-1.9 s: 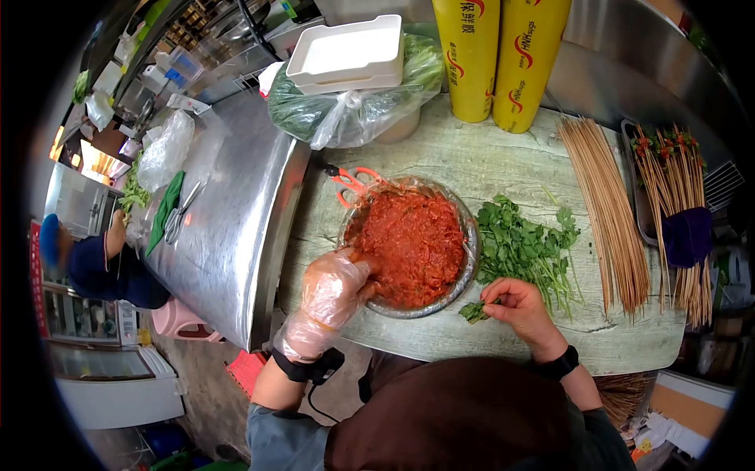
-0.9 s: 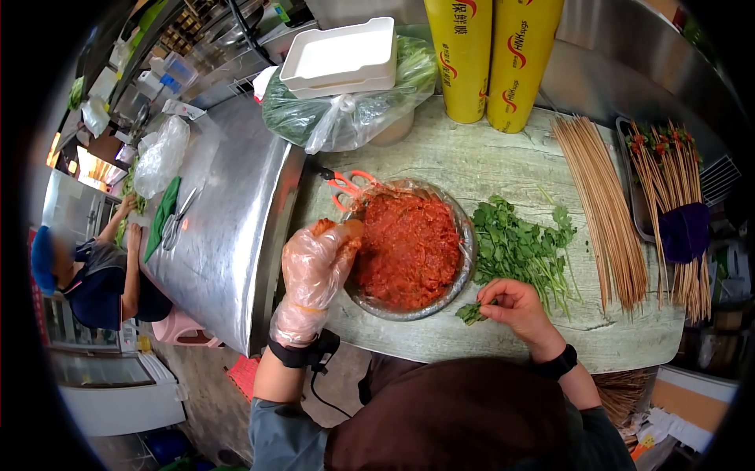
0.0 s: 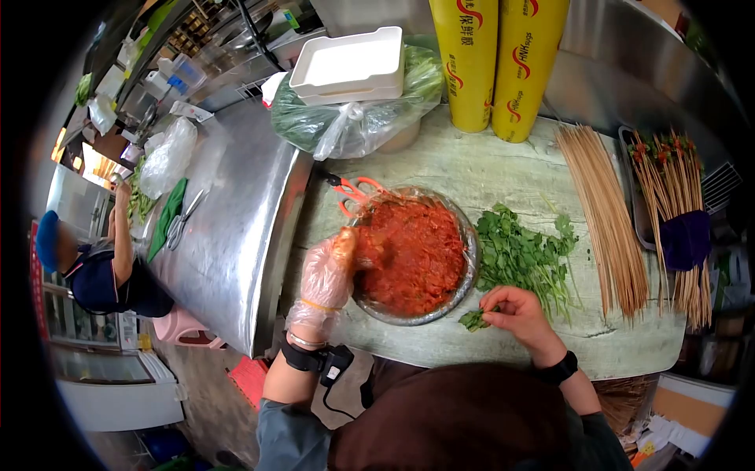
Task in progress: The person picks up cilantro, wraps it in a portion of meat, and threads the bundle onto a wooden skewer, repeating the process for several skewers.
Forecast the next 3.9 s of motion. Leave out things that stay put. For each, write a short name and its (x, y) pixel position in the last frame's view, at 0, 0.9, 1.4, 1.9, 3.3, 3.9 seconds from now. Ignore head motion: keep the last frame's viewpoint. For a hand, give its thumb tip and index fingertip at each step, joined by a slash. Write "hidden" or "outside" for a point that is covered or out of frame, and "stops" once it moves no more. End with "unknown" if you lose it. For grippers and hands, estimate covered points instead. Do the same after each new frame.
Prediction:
folded cilantro sprig: (473, 320) (435, 319) (420, 279) (435, 265) (388, 219) (421, 251)
piece of red marinated meat: (366, 250) (408, 271) (413, 274) (424, 264) (378, 228) (411, 257)
pair of wooden skewers: hidden hidden hidden hidden (542, 239) (553, 301)
left hand: (360, 241)/(372, 245) (404, 274)/(413, 271) (413, 282)/(421, 263) (417, 273)/(421, 260) (371, 241)/(370, 223) (402, 262)/(406, 247)
right hand: (487, 318)/(488, 309) (457, 318)/(456, 309) (432, 284)/(429, 274) (482, 254)/(484, 240) (525, 246)/(518, 238) (509, 289)/(500, 305)

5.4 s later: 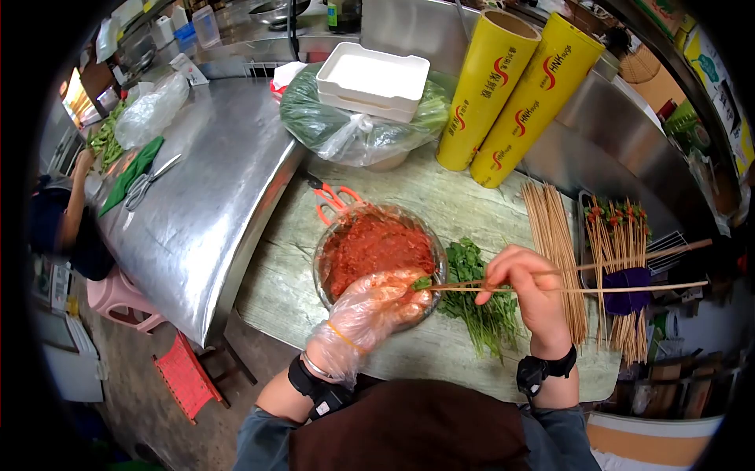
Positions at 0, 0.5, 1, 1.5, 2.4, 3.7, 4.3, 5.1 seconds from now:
folded cilantro sprig: (421, 284) (394, 241) (390, 238) (379, 235) (378, 250) hidden hidden hidden
piece of red marinated meat: (412, 286) (390, 250) (387, 246) (376, 245) (367, 258) hidden hidden hidden
pair of wooden skewers: (566, 280) (525, 355) (490, 372) (477, 381) (441, 381) hidden hidden hidden
left hand: (394, 280)/(411, 271) (370, 255)/(384, 240) (374, 256)/(383, 238) (376, 252)/(378, 236) (352, 260)/(361, 242) (339, 254)/(347, 232) (344, 260)/(354, 238) (344, 260)/(356, 241)
right hand: (519, 265)/(499, 284) (463, 329)/(457, 316) (431, 334)/(433, 317) (402, 310)/(406, 301) (381, 298)/(382, 287) (562, 274)/(559, 272) (498, 299)/(499, 297) (531, 302)/(532, 303)

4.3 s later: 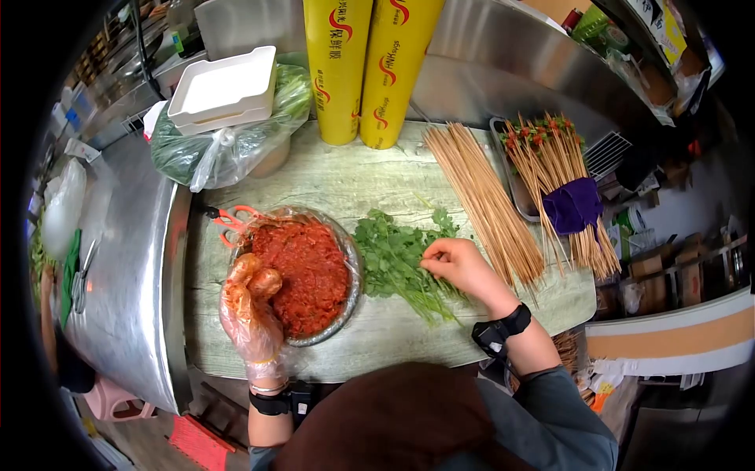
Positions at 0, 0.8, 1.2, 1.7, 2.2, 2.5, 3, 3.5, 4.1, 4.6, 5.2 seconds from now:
leafy cilantro sprig: hidden (448, 242) (449, 238) (479, 236) (478, 216) (460, 222) (412, 255) (380, 299) (345, 274) (360, 324) (370, 338)
left hand: (238, 291)/(244, 262) (238, 291)/(247, 264) (238, 290)/(247, 265) (238, 290)/(248, 264) (240, 292)/(250, 269) (241, 291)/(252, 267) (245, 285)/(255, 266) (380, 314)/(372, 292) (326, 286)/(325, 274) (320, 332)/(318, 312) (277, 294)/(276, 281)
right hand: (425, 264)/(426, 261) (465, 253)/(468, 254) (461, 256)/(469, 256) (483, 240)/(479, 241) (481, 229)/(476, 235) (463, 233)/(453, 237) (426, 256)/(412, 256) (390, 292)/(383, 285) (356, 301)/(347, 263) (375, 319)/(371, 314) (384, 330)/(381, 325)

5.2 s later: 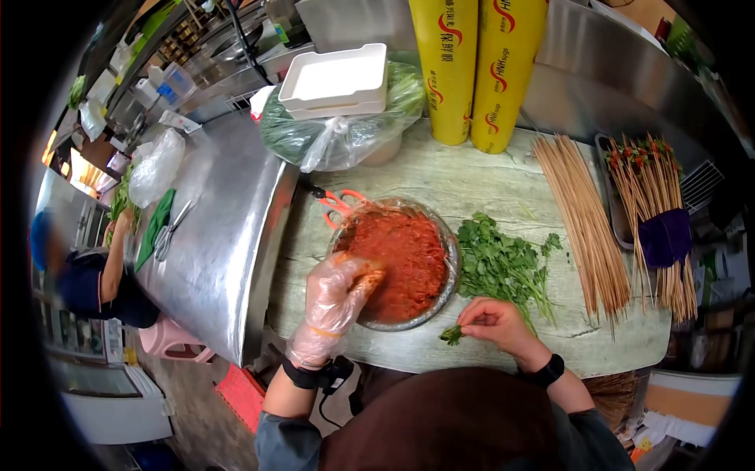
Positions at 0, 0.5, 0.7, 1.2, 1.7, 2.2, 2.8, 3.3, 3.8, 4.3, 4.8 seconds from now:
leafy cilantro sprig: (452, 336) (455, 337) (456, 337) (456, 337) (456, 335) (450, 337) (451, 315) (415, 315) (363, 370) (380, 384) (427, 342)
strip of red marinated meat: hidden hidden hidden (369, 267) (371, 265) (356, 257) (379, 274) (400, 262) (400, 240) (394, 244) (388, 259)
left hand: (374, 277)/(375, 266) (425, 261)/(427, 253) (426, 257)/(428, 247) (364, 261)/(376, 260) (368, 262)/(377, 251) (340, 240)/(350, 227) (366, 264)/(378, 255) (383, 254)/(395, 244) (376, 247)/(384, 228) (374, 262)/(379, 235) (382, 269)/(389, 253)
right hand: (467, 330)/(465, 325) (470, 332)/(468, 327) (471, 331)/(467, 326) (469, 331)/(466, 325) (467, 328)/(464, 324) (461, 331)/(461, 325) (471, 313)/(468, 304) (439, 316)/(439, 304) (375, 358)/(372, 344) (393, 373)/(385, 363) (443, 335)/(442, 325)

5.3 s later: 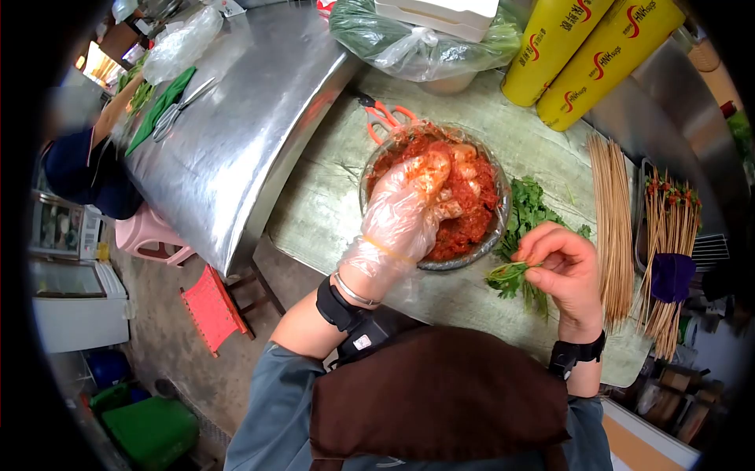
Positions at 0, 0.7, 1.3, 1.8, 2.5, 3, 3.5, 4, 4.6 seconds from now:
leafy cilantro sprig: (507, 278) (525, 273) (516, 255) (492, 230) (472, 222) (472, 218) (446, 153) (486, 204) (497, 210)
strip of red marinated meat: (454, 177) (400, 125) (471, 213) (474, 229) (459, 220) (457, 216) (435, 161) (474, 206) (483, 215)
pair of wooden skewers: hidden hidden hidden hidden hidden (622, 283) (593, 207) (601, 248) (618, 228)
left hand: (432, 162)/(451, 152) (305, 72)/(424, 45) (453, 226)/(462, 203) (473, 237)/(482, 218) (454, 223)/(462, 206) (455, 219)/(464, 204) (428, 165)/(434, 146) (465, 209)/(473, 188) (473, 221)/(483, 192)
right hand: (525, 277)/(533, 261) (541, 270)/(552, 255) (538, 261)/(544, 249) (512, 236)/(518, 228) (616, 243)/(620, 244) (634, 244)/(633, 248) (594, 209)/(592, 201) (546, 232)/(530, 238) (599, 205)/(579, 210)

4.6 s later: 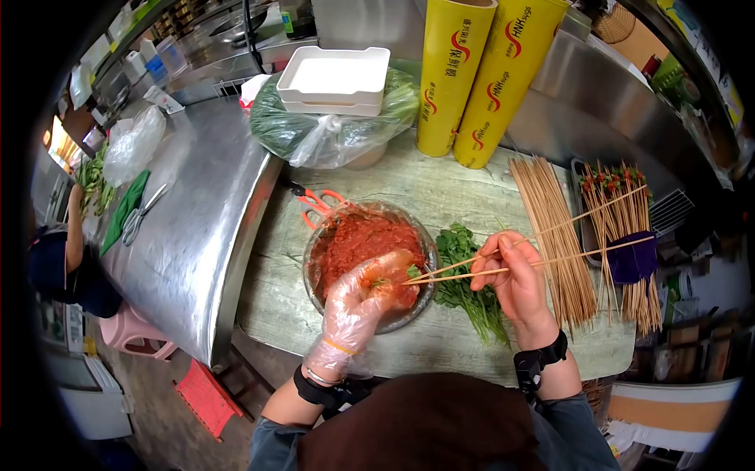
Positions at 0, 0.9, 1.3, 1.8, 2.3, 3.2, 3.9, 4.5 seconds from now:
leafy cilantro sprig: (413, 272) (385, 254) (375, 239) (360, 232) (356, 230) hidden hidden hidden
strip of red marinated meat: (401, 279) (379, 262) (371, 248) (357, 242) (352, 244) hidden hidden hidden
pair of wooden skewers: (531, 252) (543, 264) (539, 326) (491, 354) (451, 307) hidden hidden hidden
thin cilantro sprig: hidden hidden hidden hidden hidden hidden (513, 276) (541, 248)
left hand: (392, 288)/(398, 259) (366, 263)/(377, 250) (360, 253)/(365, 232) (348, 246)/(353, 227) (347, 246)/(349, 228) (332, 247)/(336, 225) (335, 247)/(341, 228) (333, 248)/(340, 230)
right hand: (506, 238)/(488, 249) (507, 246)/(481, 257) (465, 294)/(451, 289) (416, 301)/(408, 293) (401, 284)/(399, 273) (634, 244)/(622, 233) (502, 286)/(506, 279) (543, 255)/(539, 254)

